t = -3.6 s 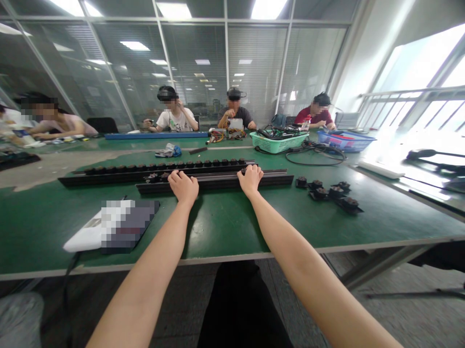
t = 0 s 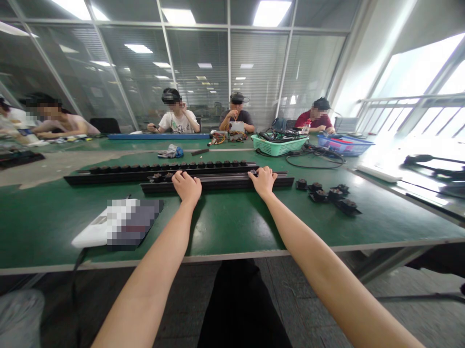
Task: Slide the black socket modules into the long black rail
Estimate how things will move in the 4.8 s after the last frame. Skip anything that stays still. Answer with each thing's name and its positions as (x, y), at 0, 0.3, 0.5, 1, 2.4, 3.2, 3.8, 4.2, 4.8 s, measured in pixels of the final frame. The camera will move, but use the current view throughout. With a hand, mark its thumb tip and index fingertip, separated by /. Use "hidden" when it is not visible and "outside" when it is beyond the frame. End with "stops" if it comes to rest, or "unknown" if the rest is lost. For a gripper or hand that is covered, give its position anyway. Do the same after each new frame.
black socket module: (256, 173) (258, 173) (258, 173) (260, 173) (264, 173) (265, 173) (266, 173) (268, 172) (271, 173)
right hand: (251, 172)/(255, 174) (252, 172)/(256, 174) (253, 172)/(257, 174) (255, 172)/(259, 174) (259, 171)/(262, 173) (260, 171)/(263, 173) (261, 172)/(264, 174) (263, 171)/(267, 173) (267, 172)/(270, 173)

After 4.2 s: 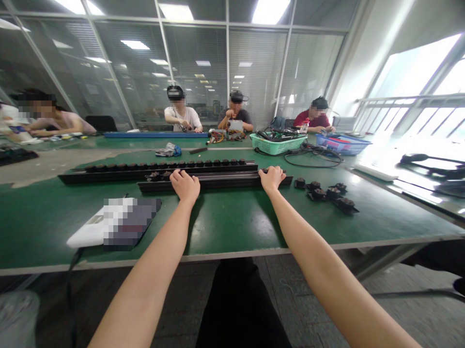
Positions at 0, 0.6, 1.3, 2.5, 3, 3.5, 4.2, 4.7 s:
black socket module: (267, 171) (270, 172) (272, 172) (271, 172) (270, 172) (270, 172) (274, 172) (276, 171)
right hand: (262, 170)/(265, 172) (265, 171)/(268, 172) (267, 171)/(270, 172) (267, 173)/(274, 172) (267, 173)/(271, 173) (267, 173)/(273, 173) (269, 172)/(274, 171) (271, 172)/(276, 171)

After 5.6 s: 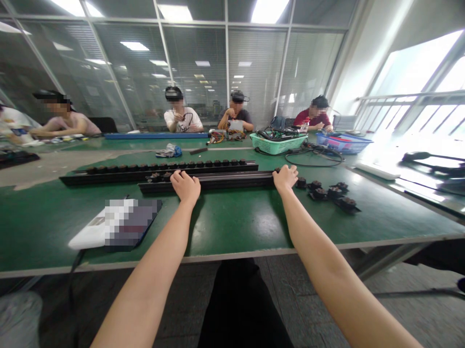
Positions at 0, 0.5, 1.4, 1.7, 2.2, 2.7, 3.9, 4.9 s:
black socket module: (280, 172) (281, 172) (284, 171) (286, 171) (292, 172) (308, 182) (330, 185) (330, 185)
black socket module: (155, 177) (155, 177) (155, 177) (155, 177) (155, 177) (155, 177) (156, 180) (224, 175)
black socket module: (167, 176) (167, 176) (167, 176) (167, 176) (167, 176) (167, 176) (169, 178) (235, 174)
black socket module: hidden hidden hidden hidden hidden hidden (187, 177) (245, 174)
left hand: (194, 178)/(187, 173) (194, 179)/(188, 173) (193, 179)/(188, 173) (194, 179)/(188, 173) (193, 178)/(187, 172) (193, 178)/(187, 173) (173, 176)/(163, 176) (219, 181)/(224, 173)
right hand: (276, 172)/(281, 170) (277, 172)/(283, 170) (280, 173)/(287, 169) (282, 173)/(288, 169) (289, 172)/(294, 172) (306, 178)/(308, 177) (257, 175)/(252, 167) (245, 179)/(241, 173)

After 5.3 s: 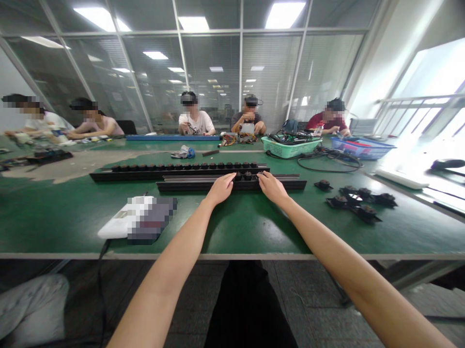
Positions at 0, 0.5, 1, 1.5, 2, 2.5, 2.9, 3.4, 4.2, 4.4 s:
black socket module: (259, 176) (262, 176) (265, 175) (267, 176) (269, 176) (271, 175) (271, 175) (273, 175) stops
right hand: (260, 180)/(256, 175) (265, 179)/(259, 175) (266, 179)/(261, 175) (268, 179)/(262, 175) (270, 178)/(264, 176) (271, 178)/(265, 176) (272, 178)/(266, 176) (273, 178)/(267, 176) stops

